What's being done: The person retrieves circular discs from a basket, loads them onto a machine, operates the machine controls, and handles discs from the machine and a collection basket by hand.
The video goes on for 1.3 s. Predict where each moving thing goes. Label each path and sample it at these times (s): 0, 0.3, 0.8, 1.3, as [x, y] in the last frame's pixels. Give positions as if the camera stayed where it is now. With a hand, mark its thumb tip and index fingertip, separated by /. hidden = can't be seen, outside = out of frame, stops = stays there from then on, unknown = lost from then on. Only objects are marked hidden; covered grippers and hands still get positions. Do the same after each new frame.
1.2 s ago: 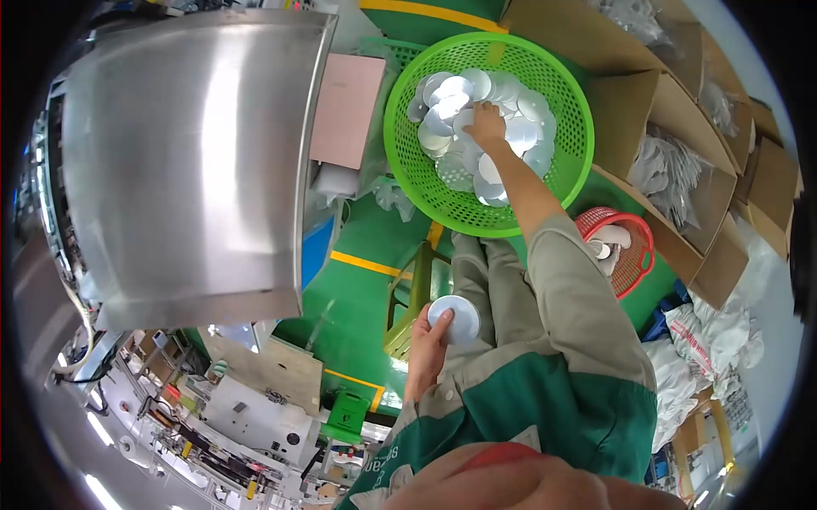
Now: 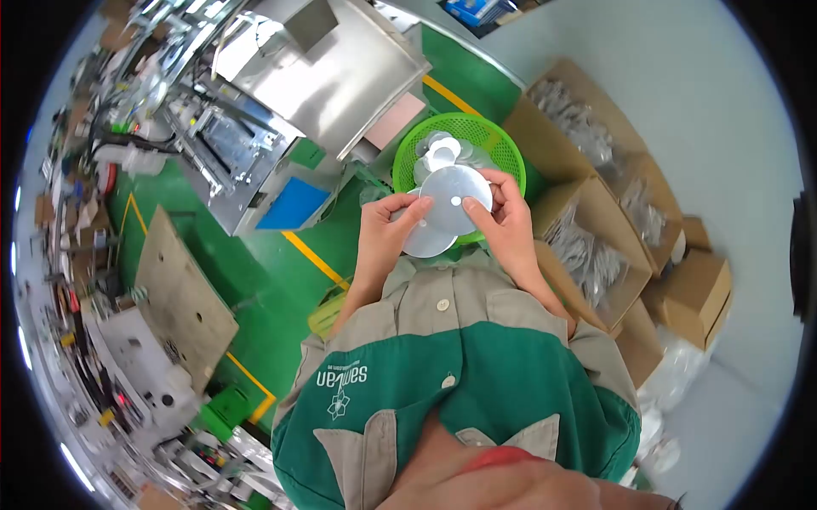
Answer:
stack of silver metal discs: [425, 229] [493, 250] [533, 274] [527, 269]
silver metal disc: [456, 200] [517, 214] [553, 240] [533, 278]
left hand: [426, 202]/[429, 204] [493, 222]/[491, 224] [533, 250]/[529, 251] [533, 268]/[522, 260]
right hand: [467, 200]/[474, 174] [530, 215]/[530, 185] [561, 240]/[566, 215] [549, 277]/[551, 260]

